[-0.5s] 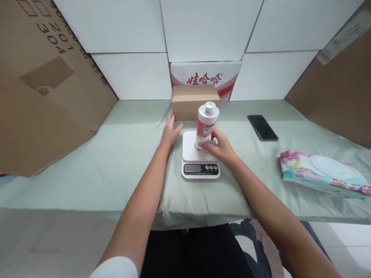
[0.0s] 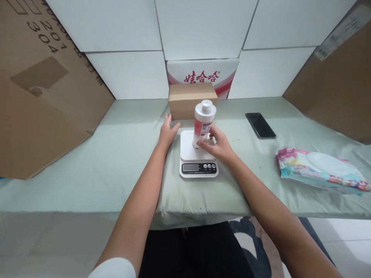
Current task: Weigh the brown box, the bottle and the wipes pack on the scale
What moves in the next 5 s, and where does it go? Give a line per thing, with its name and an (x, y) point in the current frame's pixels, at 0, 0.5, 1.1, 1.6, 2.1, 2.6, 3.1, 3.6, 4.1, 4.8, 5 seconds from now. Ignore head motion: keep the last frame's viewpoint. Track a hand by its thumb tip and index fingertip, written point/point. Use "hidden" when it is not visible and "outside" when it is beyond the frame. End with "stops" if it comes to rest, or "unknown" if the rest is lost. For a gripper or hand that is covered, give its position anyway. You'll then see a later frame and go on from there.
white bottle with pink label: (203, 124) (249, 110) stops
colourful wet wipes pack: (322, 170) (322, 170) (322, 170) (322, 170) (322, 170) (317, 171) (242, 142) (200, 136) stops
left hand: (179, 124)/(173, 111) (179, 124)/(172, 111) (178, 124)/(173, 112) (178, 124)/(171, 112) (210, 138)/(205, 113) (299, 182)/(287, 145) (222, 160)/(219, 124) (188, 155)/(175, 122) (178, 147)/(171, 121) stops
right hand: (196, 142)/(198, 129) (233, 120)/(243, 117) (232, 121)/(241, 117) (253, 118)/(272, 107) outside (358, 174)/(347, 162) (276, 139)/(274, 128) (223, 128)/(223, 120) (229, 131)/(225, 117) (242, 125)/(230, 125) (237, 125)/(225, 126)

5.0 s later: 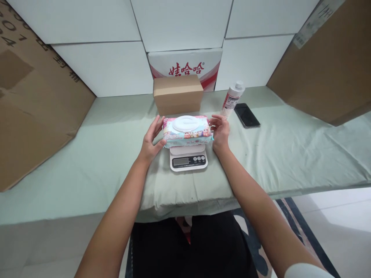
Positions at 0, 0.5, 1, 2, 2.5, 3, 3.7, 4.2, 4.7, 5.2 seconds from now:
white bottle with pink label: (232, 100) (232, 100) (232, 100) (230, 100) (190, 115) (189, 115) (200, 102) (232, 102) (235, 101) (236, 101)
colourful wet wipes pack: (187, 130) (186, 131) (277, 152) (284, 151) stops
left hand: (166, 143)/(159, 116) (173, 146)/(162, 116) (262, 166)/(256, 129) (240, 239)/(240, 239) (228, 235)/(227, 235) (229, 233)/(225, 231) (230, 232)/(226, 233) (231, 231)/(227, 231) (250, 228)/(245, 223) (152, 80)/(151, 77)
right hand: (222, 117)/(212, 118) (196, 137)/(200, 116) (300, 148)/(295, 139) (218, 114)/(225, 109) (183, 134)/(186, 125) (198, 122)/(198, 111) (195, 124)/(199, 112) (220, 116)/(230, 110) (225, 116)/(235, 110) (207, 110)/(215, 95)

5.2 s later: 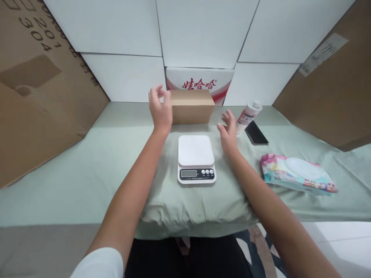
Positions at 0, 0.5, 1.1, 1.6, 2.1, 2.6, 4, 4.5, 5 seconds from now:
brown cardboard box: (191, 107) (196, 106) (199, 133) (198, 132) stops
right hand: (217, 124)/(225, 110) (213, 129)/(225, 113) (219, 158)/(232, 138) (218, 156)/(224, 140) (218, 156)/(224, 141) (230, 154)/(234, 138) (271, 141)/(263, 134) (271, 141)/(264, 136) (270, 138)/(263, 131)

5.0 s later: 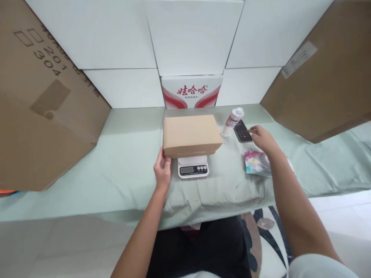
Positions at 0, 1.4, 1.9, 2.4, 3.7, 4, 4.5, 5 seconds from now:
brown cardboard box: (192, 136) (195, 137) (195, 138) (195, 138) (196, 137) (191, 119) (187, 114) (188, 113)
white bottle with pink label: (232, 122) (232, 122) (232, 122) (232, 122) (232, 122) (232, 122) (232, 122) (218, 128)
left hand: (169, 157)/(163, 147) (172, 157)/(167, 150) (168, 160)/(159, 149) (169, 160)/(161, 148) (174, 160)/(168, 148) (169, 137)/(163, 126) (172, 123)/(169, 118) (177, 126)/(169, 119)
right hand: (253, 137)/(248, 131) (217, 144)/(221, 129) (252, 140)/(249, 135) (251, 140)/(248, 135) unknown

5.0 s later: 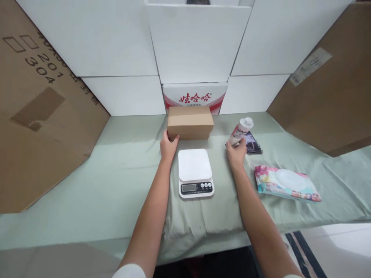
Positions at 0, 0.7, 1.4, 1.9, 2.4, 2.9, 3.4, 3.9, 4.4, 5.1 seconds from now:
brown cardboard box: (190, 123) (190, 123) (190, 123) (190, 123) (190, 123) (190, 123) (190, 123) (190, 123) (190, 123) (197, 126)
white bottle with pink label: (224, 139) (200, 149) (200, 150) (200, 150) (200, 150) (200, 150) (200, 150) (233, 129) (239, 130) (239, 130)
left hand: (178, 136)/(170, 127) (178, 136)/(170, 128) (178, 136)/(171, 127) (177, 136)/(170, 127) (178, 136)/(170, 127) (178, 136)/(170, 127) (177, 135)/(170, 127) (178, 135)/(170, 127) (178, 135)/(170, 126) (169, 149)/(164, 129)

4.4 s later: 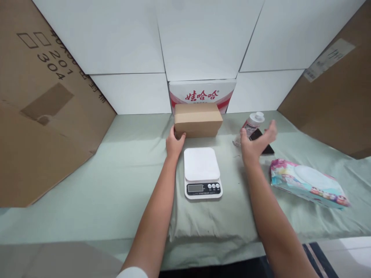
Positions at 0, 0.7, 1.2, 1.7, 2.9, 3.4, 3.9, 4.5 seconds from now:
brown cardboard box: (198, 120) (205, 122) (207, 151) (207, 151) (198, 123) stops
white bottle with pink label: (249, 127) (249, 127) (249, 127) (249, 127) (249, 127) (249, 127) (246, 126) (202, 146)
left hand: (184, 133)/(176, 124) (176, 147)/(170, 126) (178, 181)/(172, 158) (181, 179)/(173, 158) (181, 144)/(175, 125) (180, 141)/(170, 125) stops
right hand: (244, 132)/(269, 121) (223, 145)/(236, 125) (228, 171)/(238, 151) (229, 173)/(239, 154) (215, 134)/(222, 120) (243, 134)/(254, 124) (231, 136)/(237, 132) (199, 163)/(199, 152)

